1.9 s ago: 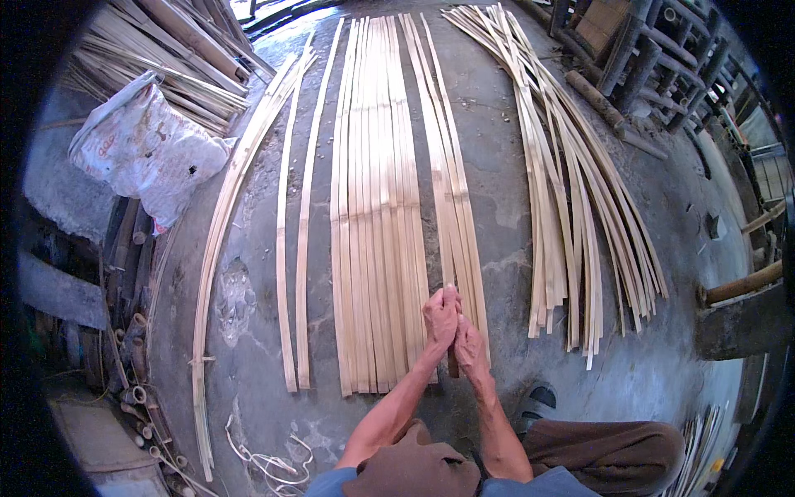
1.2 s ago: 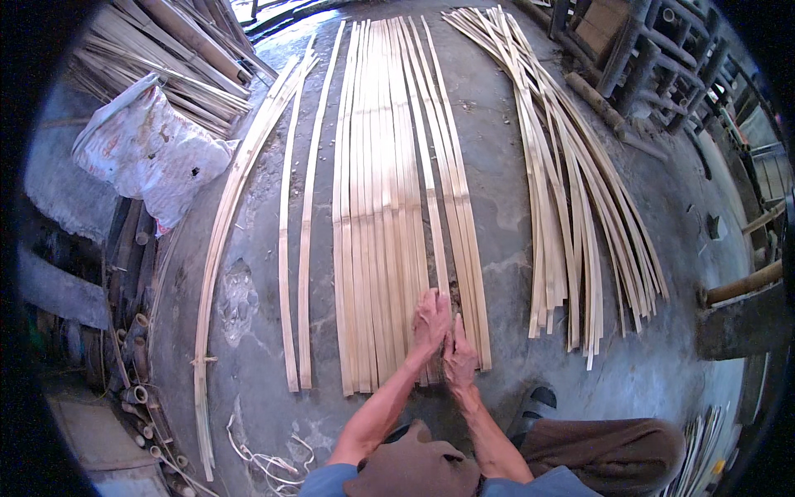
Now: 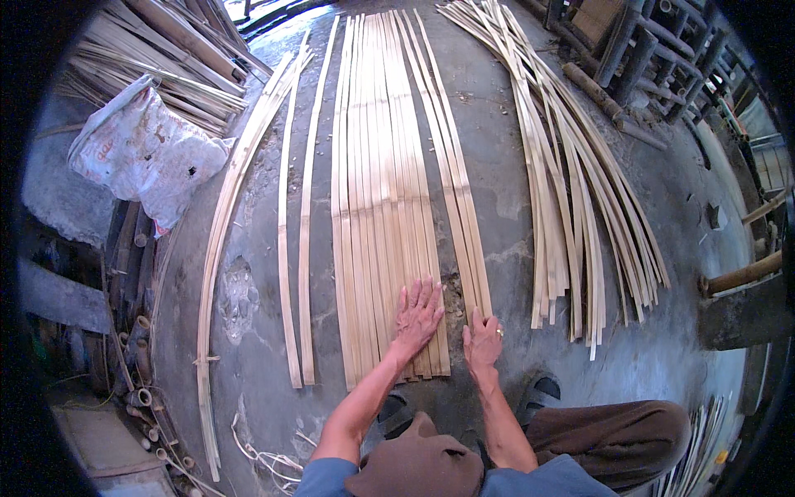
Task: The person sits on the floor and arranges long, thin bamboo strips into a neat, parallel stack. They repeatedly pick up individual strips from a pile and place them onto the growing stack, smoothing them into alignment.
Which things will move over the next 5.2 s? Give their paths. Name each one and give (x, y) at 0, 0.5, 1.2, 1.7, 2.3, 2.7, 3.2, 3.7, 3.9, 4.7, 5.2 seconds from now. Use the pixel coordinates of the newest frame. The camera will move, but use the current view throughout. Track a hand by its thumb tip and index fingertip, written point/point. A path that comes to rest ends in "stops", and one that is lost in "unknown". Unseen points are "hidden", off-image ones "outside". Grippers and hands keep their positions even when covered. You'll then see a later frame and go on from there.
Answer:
thin bamboo strip: (448, 190) (448, 191) (437, 194) stops
right hand: (468, 330)/(475, 312) (467, 330)/(477, 312) (454, 323)/(465, 308) (451, 330)/(461, 313) (448, 331)/(460, 313) (450, 330)/(460, 311) (454, 325)/(462, 310) (455, 324)/(460, 310) (454, 323)/(461, 310) (453, 322)/(459, 313) (459, 317)/(465, 311)

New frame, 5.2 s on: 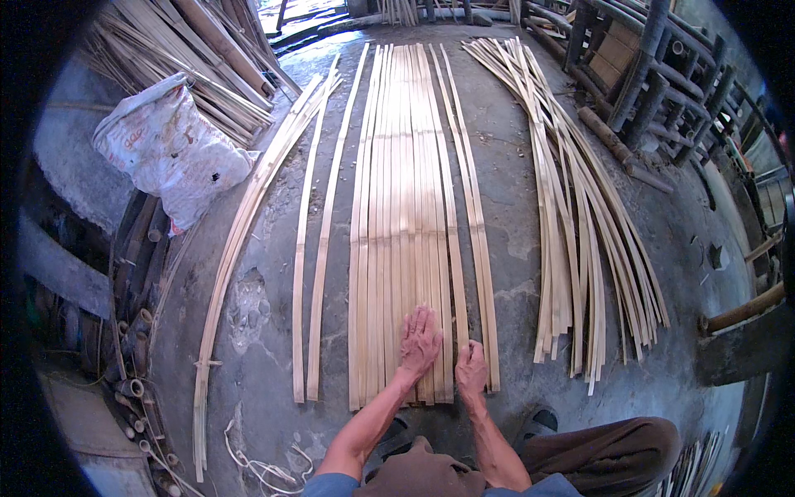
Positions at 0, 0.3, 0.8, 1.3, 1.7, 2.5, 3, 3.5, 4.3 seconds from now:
thin bamboo strip: (452, 230) (450, 230) (450, 231) (452, 229) (446, 228) (445, 226) (457, 229) (461, 231) (468, 230)
left hand: (441, 334)/(430, 312) (436, 332)/(423, 309) (435, 332)/(424, 309) (424, 324)/(414, 303) (425, 323)/(415, 303) (429, 315)/(427, 309) (440, 317)/(440, 317) (440, 317)/(441, 315) (442, 321)/(433, 313)
right hand: (464, 349)/(470, 344) (454, 352)/(468, 341) (448, 354)/(463, 341) (442, 342)/(446, 342) (434, 343)/(438, 341) (433, 346)/(437, 338) (444, 345)/(448, 336) (457, 342)/(462, 338) (474, 343)/(486, 343)

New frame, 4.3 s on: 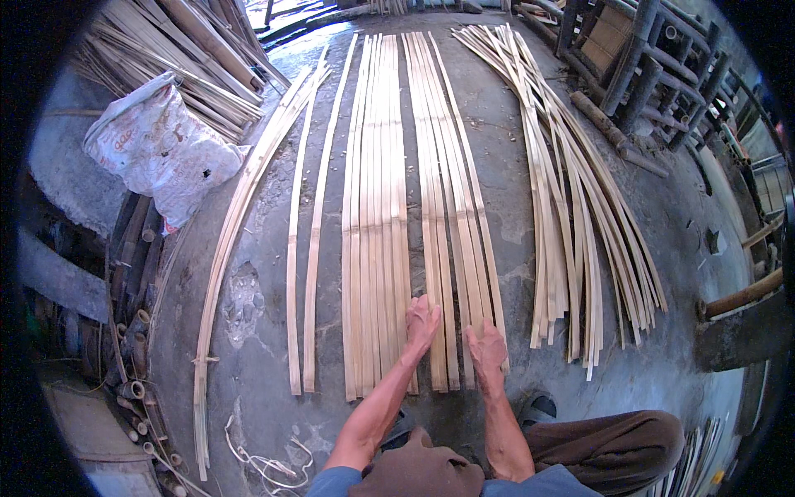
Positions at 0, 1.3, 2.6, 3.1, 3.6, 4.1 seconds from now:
thin bamboo strip: (472, 214) (470, 216) (470, 216) (469, 215) (453, 205) (425, 213)
left hand: (437, 308)/(428, 300) (412, 316)/(409, 293) (419, 322)/(416, 298) (437, 317)/(428, 291) unknown
right hand: (470, 329)/(482, 330) (419, 326)/(430, 308) (463, 318)/(470, 310) (484, 322)/(493, 311) (464, 313)/(474, 297) (432, 319)/(442, 307)

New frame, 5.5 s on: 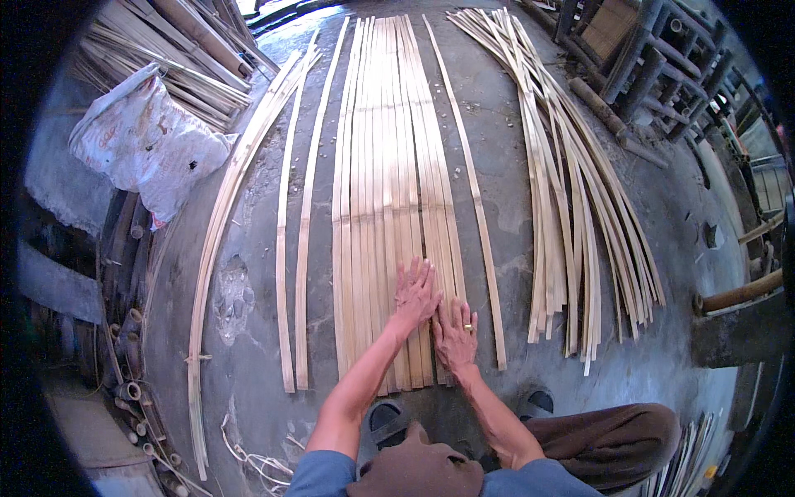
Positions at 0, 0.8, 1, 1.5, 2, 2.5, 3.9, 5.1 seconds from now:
thin bamboo strip: (478, 200) (483, 198) (477, 188) (435, 199) (429, 204) stops
thin bamboo strip: (304, 224) (304, 224) (304, 224) (304, 224) (304, 224) (304, 224) (302, 222) (319, 210)
left hand: (440, 293)/(431, 265) (443, 291)/(428, 261) (438, 311)/(429, 281) (432, 305)/(424, 280) (430, 306)/(422, 281) (437, 306)/(433, 281) (314, 309)/(298, 299) (339, 308)/(330, 308)
right hand: (437, 324)/(443, 301) (497, 311)/(510, 299) (492, 304)/(500, 297) (448, 309)/(456, 296) (441, 315)/(446, 303) (438, 315)/(442, 303) (432, 325)/(431, 312) (413, 327)/(411, 315)

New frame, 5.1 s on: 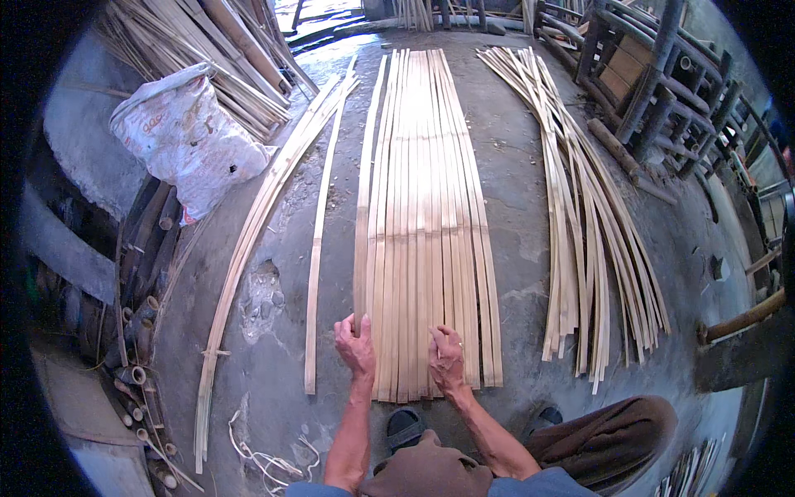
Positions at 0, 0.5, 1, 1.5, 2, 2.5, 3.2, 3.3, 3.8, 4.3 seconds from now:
thin bamboo strip: (361, 224) (417, 206) (433, 218) (441, 209) (414, 220) (398, 225) (399, 228) (399, 228) (399, 225) (398, 236)
left hand: (367, 318)/(357, 318) (418, 298)/(416, 302) (434, 304)/(431, 306) (414, 312)/(407, 303) (396, 333)/(391, 310) stops
right hand: (435, 341)/(433, 330) (435, 337)/(423, 341) (449, 335)/(441, 344) (442, 341)/(445, 336) (411, 349)/(416, 345) (396, 350)/(401, 344) (398, 352)/(412, 338) (397, 353)/(411, 338) (396, 353)/(408, 338) (399, 358)/(409, 339)

